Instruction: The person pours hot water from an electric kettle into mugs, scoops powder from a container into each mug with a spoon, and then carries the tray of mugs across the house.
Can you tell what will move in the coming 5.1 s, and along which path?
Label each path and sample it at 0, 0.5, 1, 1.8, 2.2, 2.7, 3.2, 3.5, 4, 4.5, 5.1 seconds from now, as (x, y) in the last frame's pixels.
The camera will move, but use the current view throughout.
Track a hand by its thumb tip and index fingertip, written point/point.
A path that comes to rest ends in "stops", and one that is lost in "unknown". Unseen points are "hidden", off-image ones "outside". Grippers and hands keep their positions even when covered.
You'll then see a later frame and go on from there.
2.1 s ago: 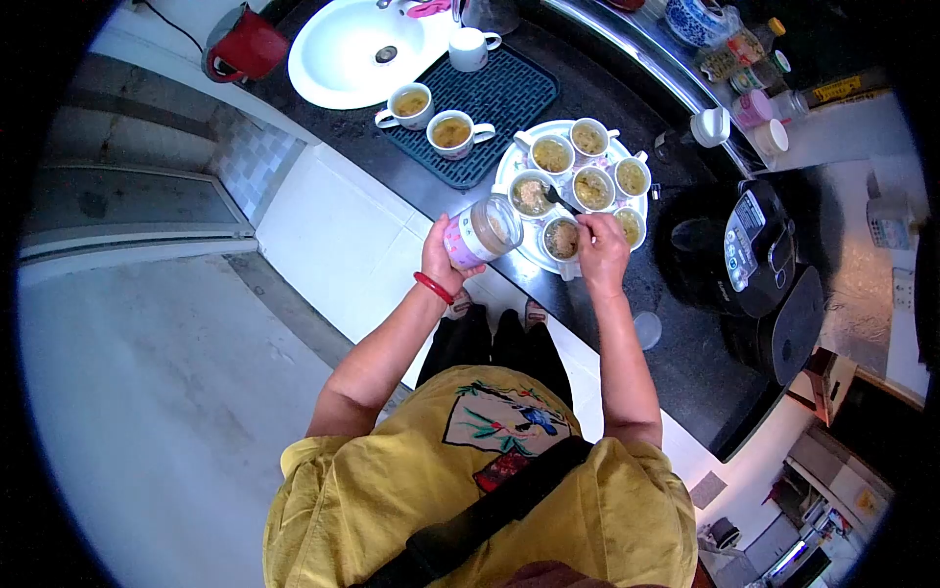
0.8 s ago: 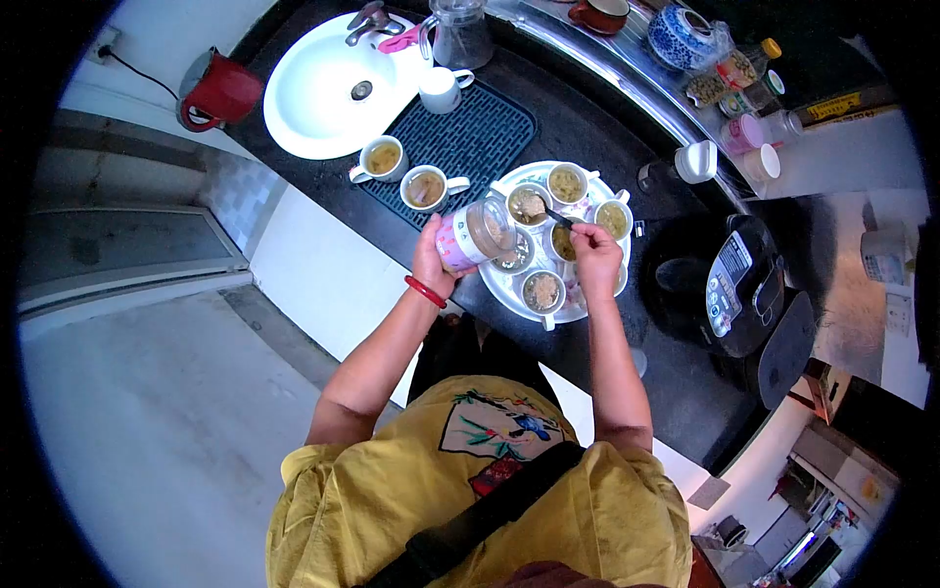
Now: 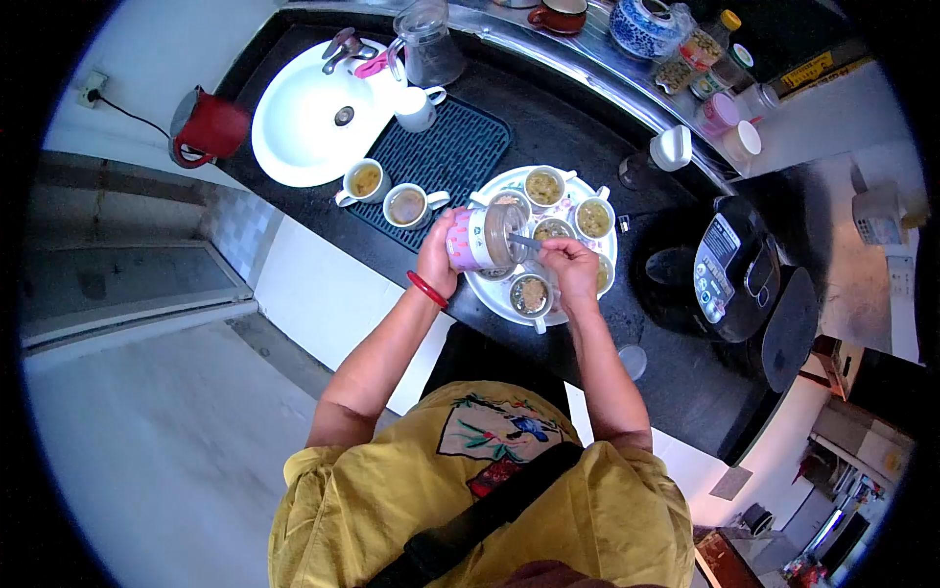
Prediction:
clear powder jar with pink label: (485, 238) (492, 213) (503, 222) (507, 242) (501, 244) (537, 248) (545, 231) (543, 231) (559, 263) (554, 266) (527, 290)
small black spoon: (526, 243) (570, 205) (552, 223) (582, 256) (592, 254) (570, 263) (617, 247) (625, 234) (588, 279) (611, 295) (607, 308)
left hand: (447, 211)/(468, 210) (455, 190)/(481, 196) (467, 196)/(489, 199) (472, 213)/(494, 214) (464, 216)/(485, 219) (505, 212)/(523, 214) (512, 199)/(532, 204) (509, 198)/(529, 202) (535, 224)/(550, 226) (528, 232)/(544, 235) (493, 256)/(517, 257)
right hand: (541, 252)/(542, 244) (586, 224)/(588, 218) (582, 243)/(581, 238) (601, 274)/(604, 267) (612, 282)/(613, 277) (581, 277)/(582, 270) (631, 270)/(635, 262) (644, 262)/(643, 257) (595, 290)/(597, 284) (627, 318)/(631, 312) (625, 340)/(629, 337)

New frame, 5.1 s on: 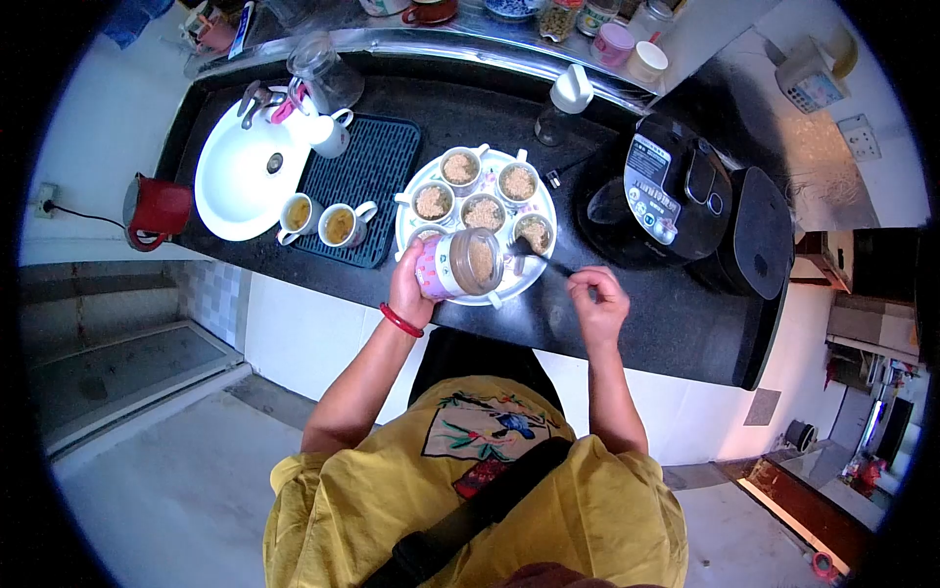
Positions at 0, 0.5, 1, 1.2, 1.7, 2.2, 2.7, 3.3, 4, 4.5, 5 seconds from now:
clear powder jar with pink label: (460, 265) (436, 330) (393, 373) (370, 396) (316, 438) (213, 367) (175, 254) (209, 86) (320, 6) stops
small black spoon: (540, 257) (448, 328) (410, 366) (382, 388) hidden hidden hidden hidden hidden hidden hidden
round translucent jar lid: hidden hidden (470, 339) (367, 403) (298, 446) (188, 361) (163, 241) (213, 78) outside stops
left hand: (416, 241)/(441, 237) (396, 304)/(434, 302) (360, 351)/(396, 346) (343, 374)/(373, 371) (297, 412)/(317, 404) (206, 352)/(222, 339) (181, 265)/(186, 241) (221, 108)/(215, 80) (319, 24)/(309, 8) (305, 76)/(308, 66) (440, 143)/(452, 136)
right hand: (569, 283)/(572, 279) (580, 311)/(604, 285) (467, 363)/(467, 312) (385, 423)/(352, 383) (322, 454)/(281, 439) (210, 370)/(184, 357) (175, 246)/(168, 217) (210, 142)/(218, 121) (357, 310)/(358, 312) (441, 312)/(439, 311) (457, 294)/(452, 297)

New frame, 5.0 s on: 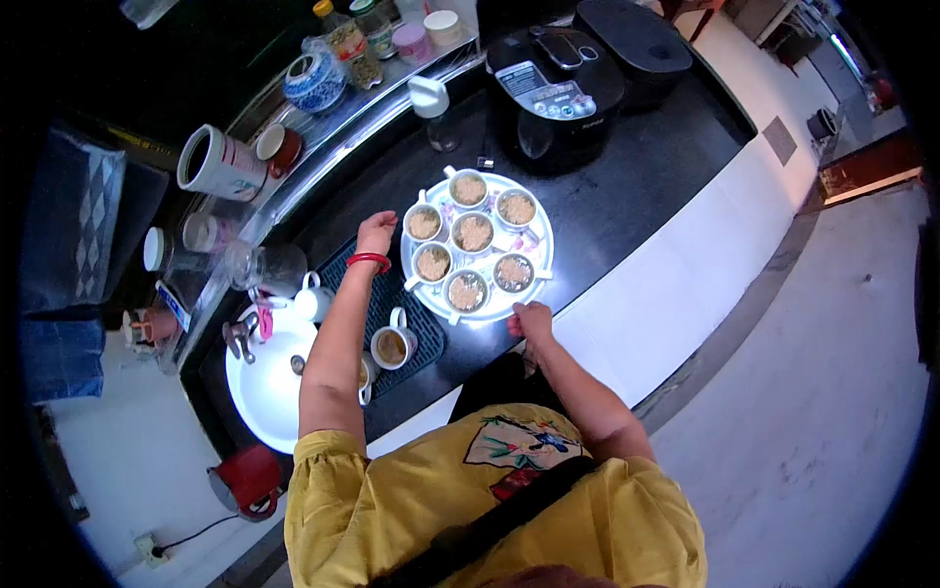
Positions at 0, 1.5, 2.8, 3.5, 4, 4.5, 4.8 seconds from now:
round floral tray with seven white mugs: (476, 245) (543, 260) (582, 273) (724, 240) (785, 195) (776, 193) (770, 198)
left hand: (392, 224)/(394, 212) (473, 257)/(474, 254) (521, 247)/(524, 243) (691, 200)/(695, 192) (760, 152)/(762, 149) (749, 148)/(753, 145) (740, 152)/(741, 149)
right hand: (515, 303)/(514, 309) (613, 283)/(610, 291) (647, 298)/(639, 299) (767, 276)/(760, 273) (812, 232)/(807, 230) (806, 232)/(801, 229) (799, 238)/(794, 236)

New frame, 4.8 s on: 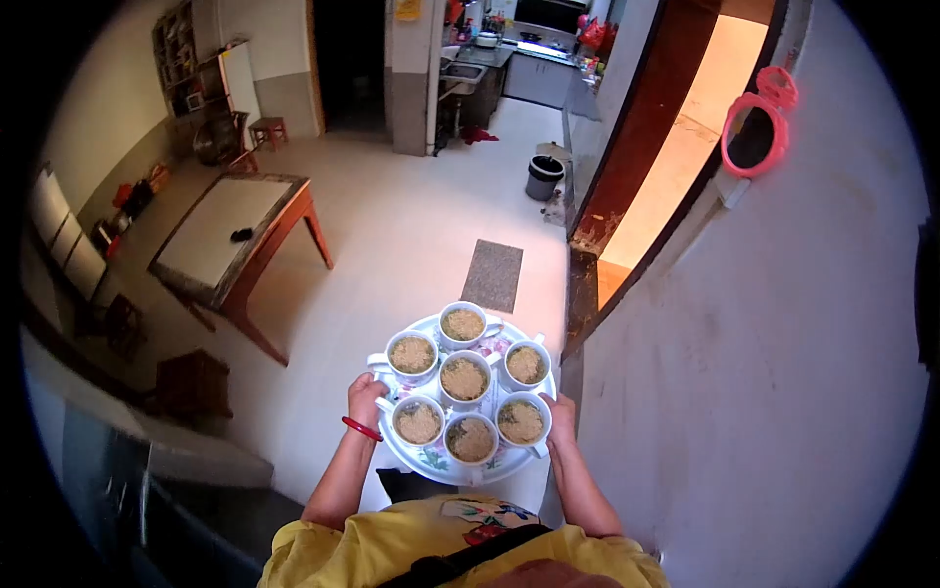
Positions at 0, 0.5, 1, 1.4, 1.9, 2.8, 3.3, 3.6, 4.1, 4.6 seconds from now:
round floral tray with seven white mugs: (464, 394) (449, 419) (440, 422) (440, 418) (437, 417) (401, 452) (379, 453) (390, 440) (412, 430) (419, 423)
left hand: (385, 386)/(382, 383) (379, 400)/(379, 397) (384, 388)/(389, 381) (395, 373)/(389, 372) (396, 362)/(390, 359) (354, 383)/(351, 379) (346, 372)/(342, 367) (353, 373)/(350, 370) (382, 367)/(377, 366) (380, 370)/(376, 369)
right hand: (540, 393)/(535, 394) (518, 440)/(513, 436) (507, 458)/(500, 455) (492, 463)/(489, 458) (480, 465)/(480, 459) (448, 519)/(454, 510) (412, 526)/(419, 520) (431, 512)/(438, 506) (447, 492)/(453, 485) (463, 482)/(468, 476)

